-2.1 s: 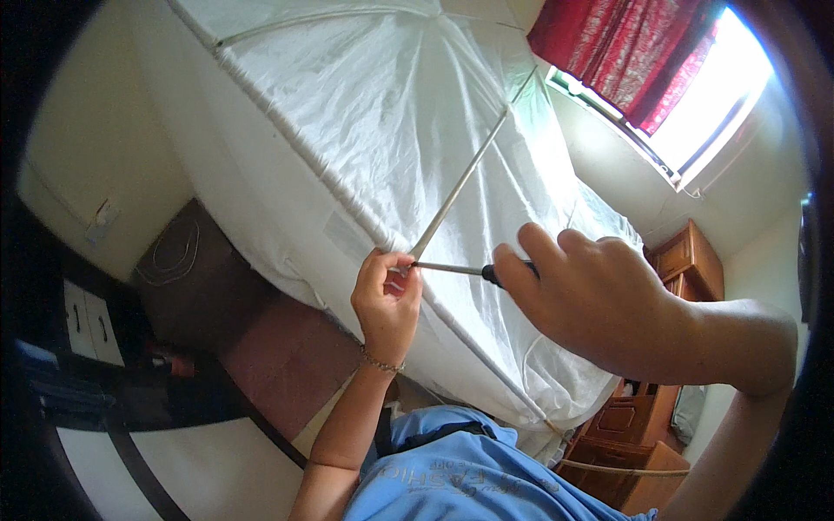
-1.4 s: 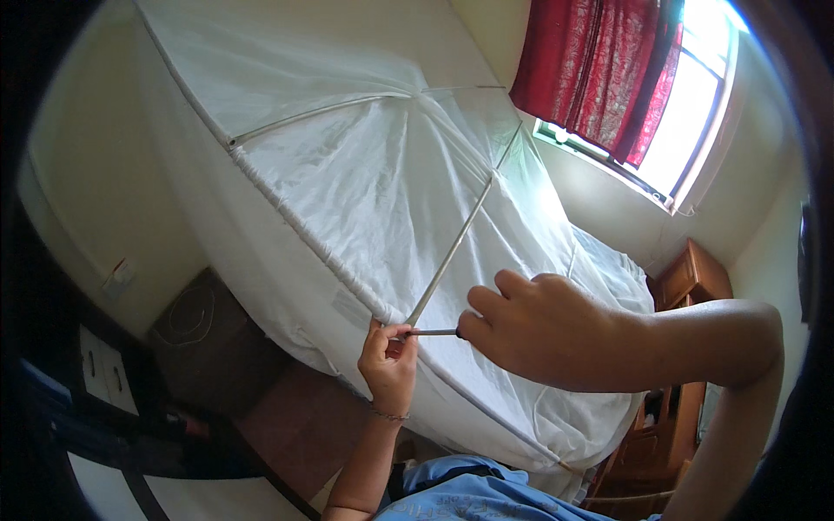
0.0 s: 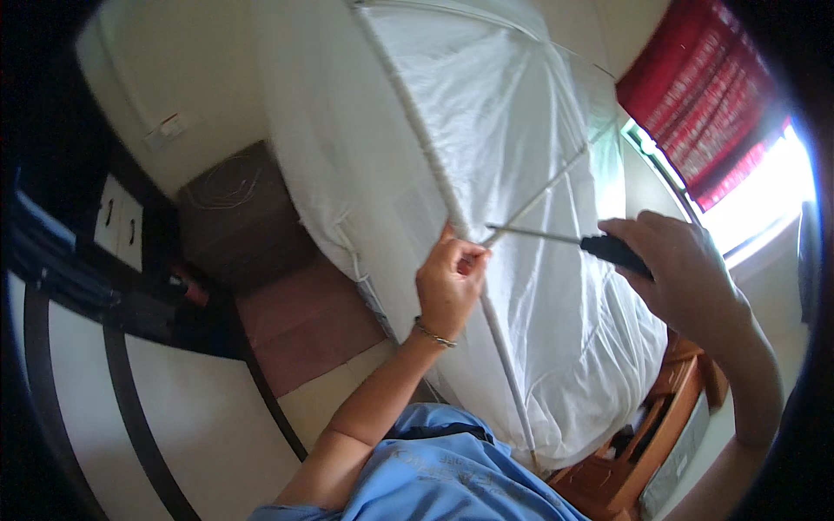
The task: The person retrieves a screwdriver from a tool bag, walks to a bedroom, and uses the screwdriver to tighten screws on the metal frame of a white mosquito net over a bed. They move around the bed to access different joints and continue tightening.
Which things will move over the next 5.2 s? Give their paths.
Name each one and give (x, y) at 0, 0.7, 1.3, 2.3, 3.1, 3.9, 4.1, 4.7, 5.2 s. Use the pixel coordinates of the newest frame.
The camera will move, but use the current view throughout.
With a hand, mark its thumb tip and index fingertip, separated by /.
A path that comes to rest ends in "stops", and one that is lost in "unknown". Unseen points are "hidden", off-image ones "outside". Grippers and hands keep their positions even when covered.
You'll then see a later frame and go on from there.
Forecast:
screwdriver with dark green handle: (586, 244) (567, 269) (528, 278) (574, 261) (602, 366) (601, 374) (613, 337) (490, 45) (465, 19)
left hand: (484, 252)/(476, 252) (475, 261)/(472, 242) (478, 259)/(480, 248) (477, 258)/(480, 247) (440, 239)/(447, 232) (426, 194)/(432, 222) (353, 179)/(359, 173) (356, 35)/(349, 38) (368, 33)/(363, 37)
right hand: (626, 265)/(615, 233) (597, 288)/(609, 278) (579, 311)/(558, 277) (621, 279)/(606, 244) (600, 389)/(610, 372) (600, 396)/(612, 377) (611, 363)/(612, 350) (529, 66)/(532, 70) (497, 31)/(508, 34)

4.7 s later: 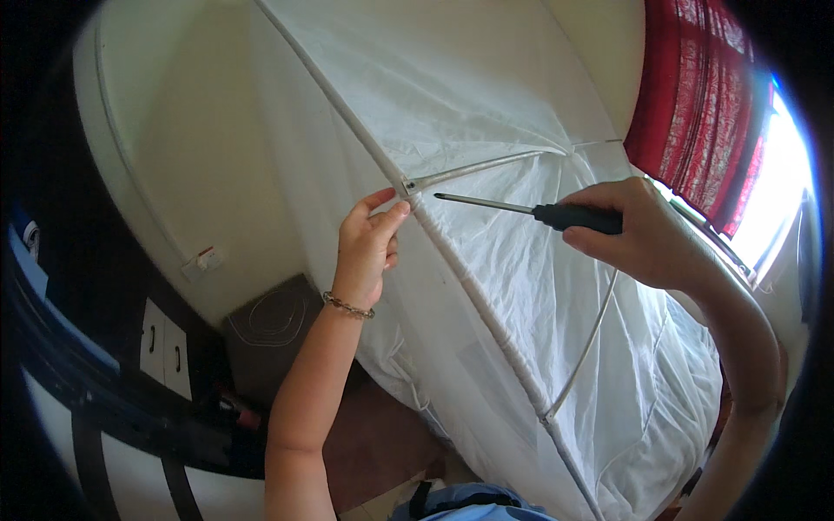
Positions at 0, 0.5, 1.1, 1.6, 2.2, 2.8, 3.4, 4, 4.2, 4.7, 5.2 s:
screwdriver with dark green handle: (540, 212) (515, 190) (500, 148) (483, 134) (496, 141) (498, 150) (506, 146) (489, 133) (497, 142) (494, 145) (456, 175)
left hand: (406, 203)/(395, 198) (416, 198)/(409, 197) (418, 196)/(411, 196) (423, 198)/(414, 195) (423, 197)/(417, 194) (425, 196)/(421, 193) (423, 197)/(421, 195) (425, 196)/(422, 192) (423, 194)/(422, 191) (427, 197)/(425, 193) (438, 201)/(434, 196)
right hand: (579, 235)/(578, 228) (549, 208)/(555, 199) (539, 154)/(542, 129) (507, 131)/(519, 105) (526, 140)/(529, 112) (537, 147)/(526, 118) (533, 145)/(556, 134) (519, 139)/(512, 91) (543, 143)/(545, 117) (542, 145)/(552, 129) (531, 183)/(478, 150)

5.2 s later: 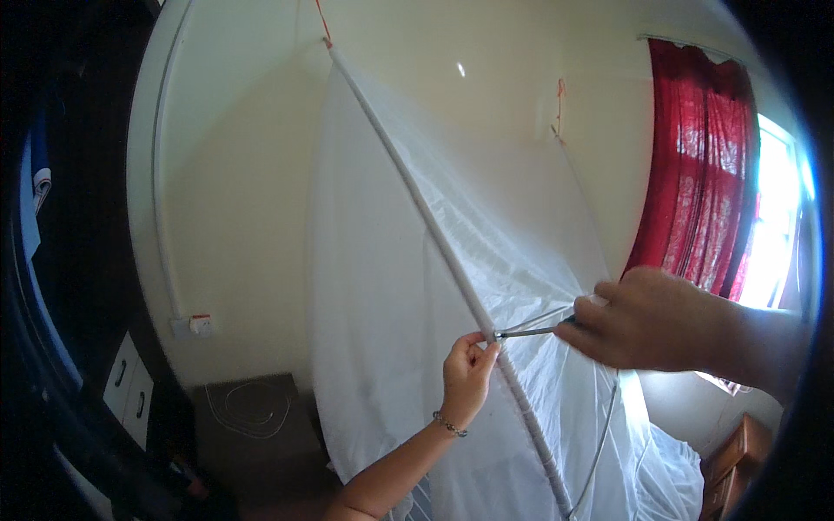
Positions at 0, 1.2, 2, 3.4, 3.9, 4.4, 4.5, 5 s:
screwdriver with dark green handle: (553, 330) (587, 321) (582, 311) (580, 314) (584, 322) (588, 324) (586, 323) (586, 300)
right hand: (605, 339)/(576, 313) (611, 335)/(616, 320) (605, 307)/(627, 301) (607, 312)/(613, 294) (612, 326)/(622, 306) (626, 336)/(638, 325) (621, 339)/(632, 331) (611, 304)/(605, 276)

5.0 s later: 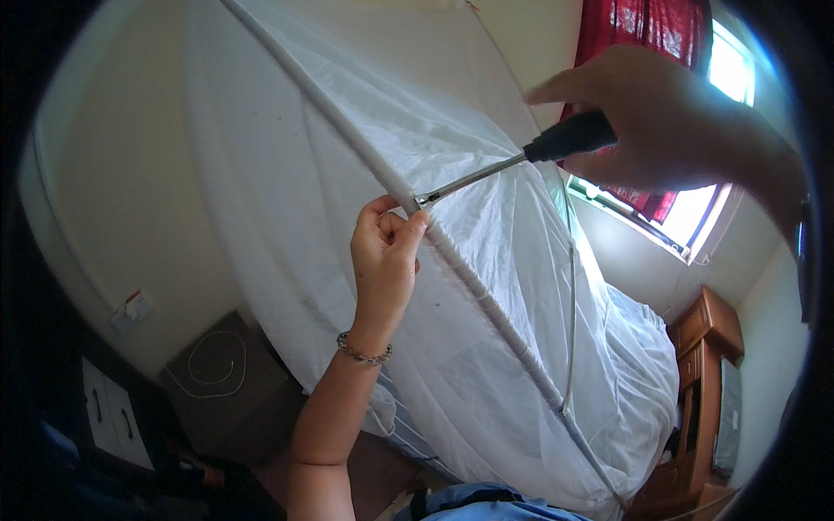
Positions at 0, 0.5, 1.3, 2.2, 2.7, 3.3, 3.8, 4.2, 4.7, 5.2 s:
screwdriver with dark green handle: (532, 152) (518, 163) (527, 149) (513, 146) (630, 168) (674, 365) outside outside hidden hidden
left hand: (424, 213)/(406, 203) (424, 211)/(407, 201) (424, 214)/(407, 202) (429, 204)/(427, 192) (418, 199)/(403, 195) (346, 167)/(335, 204) (588, 497)/(583, 505) outside outside outside
right hand: (568, 156)/(553, 120) (579, 152)/(545, 127) (576, 150)/(549, 106) (551, 124)/(523, 110) (665, 174)/(654, 148) (670, 389)/(681, 369) outside outside unknown

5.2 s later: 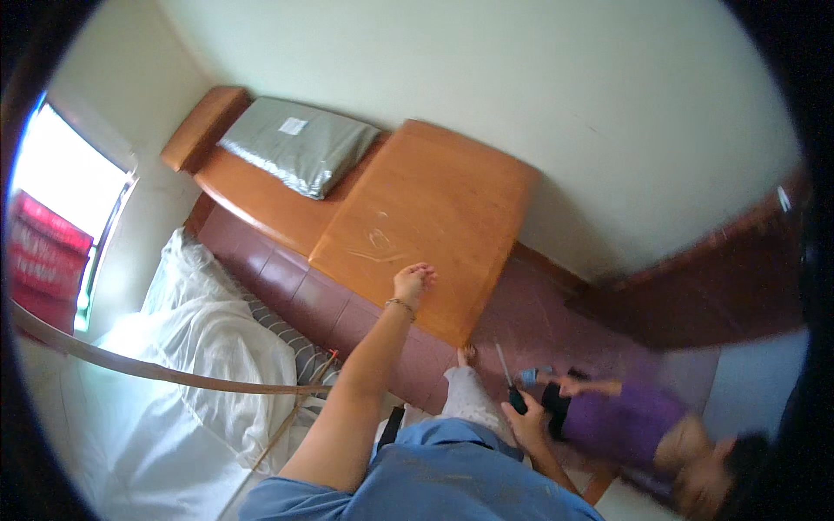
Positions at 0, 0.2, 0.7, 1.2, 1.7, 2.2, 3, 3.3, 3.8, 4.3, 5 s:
screwdriver with dark green handle: (512, 388) (542, 346) (537, 297) (429, 251) (395, 286) (407, 247) (194, 216) (173, 213) (152, 155) (160, 144) (155, 172)
white plug with thin cord: hidden hidden hidden hidden hidden hidden (136, 150) (136, 150) (136, 150) (147, 149) (139, 180)
left hand: (423, 270)/(425, 263) (427, 247)/(428, 246) (421, 230)/(418, 222) (346, 354)/(349, 349) (319, 301)/(321, 305) (294, 331)/(293, 337) (222, 353)/(226, 354) (193, 331)/(198, 331) (176, 287)/(180, 288) (161, 276)/(165, 277) (158, 264)/(163, 265)
right hand: (505, 405)/(512, 394) (536, 362)/(538, 356) (535, 311)/(536, 303) (429, 269)/(429, 260) (393, 302)/(394, 291) (397, 262)/(404, 253) (193, 222)/(199, 219) (172, 214)/(177, 213) (148, 162)/(150, 164) (157, 144)/(157, 147) (151, 180)/(154, 181)

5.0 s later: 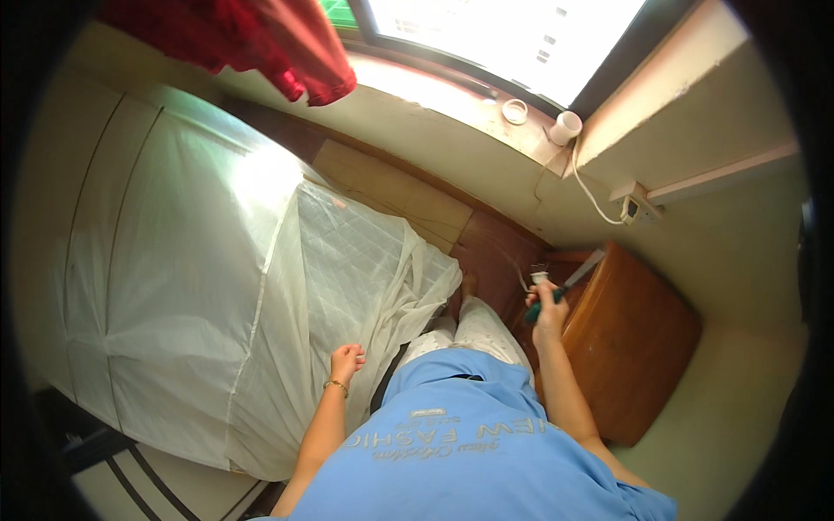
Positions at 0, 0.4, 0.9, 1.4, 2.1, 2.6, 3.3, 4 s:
screwdriver with dark green handle: (560, 292) (290, 122) (301, 100) (390, 182) (386, 186) (216, 121) (163, 94) (230, 185)
white plug with thin cord: (540, 279) (277, 144) (301, 116) hidden hidden hidden hidden hidden
left hand: (357, 343)/(361, 346) (365, 389)/(370, 388) (457, 394)/(461, 391) (467, 375)/(470, 372) (424, 375)/(427, 369) (354, 366)/(356, 357) (169, 147)/(179, 146) (230, 179)/(232, 168)
right hand: (544, 278)/(541, 279) (287, 146)/(303, 136) (297, 116)/(307, 111) (391, 195)/(399, 187) (383, 200)/(393, 201) (219, 129)/(224, 127) (165, 102)/(162, 99) unknown

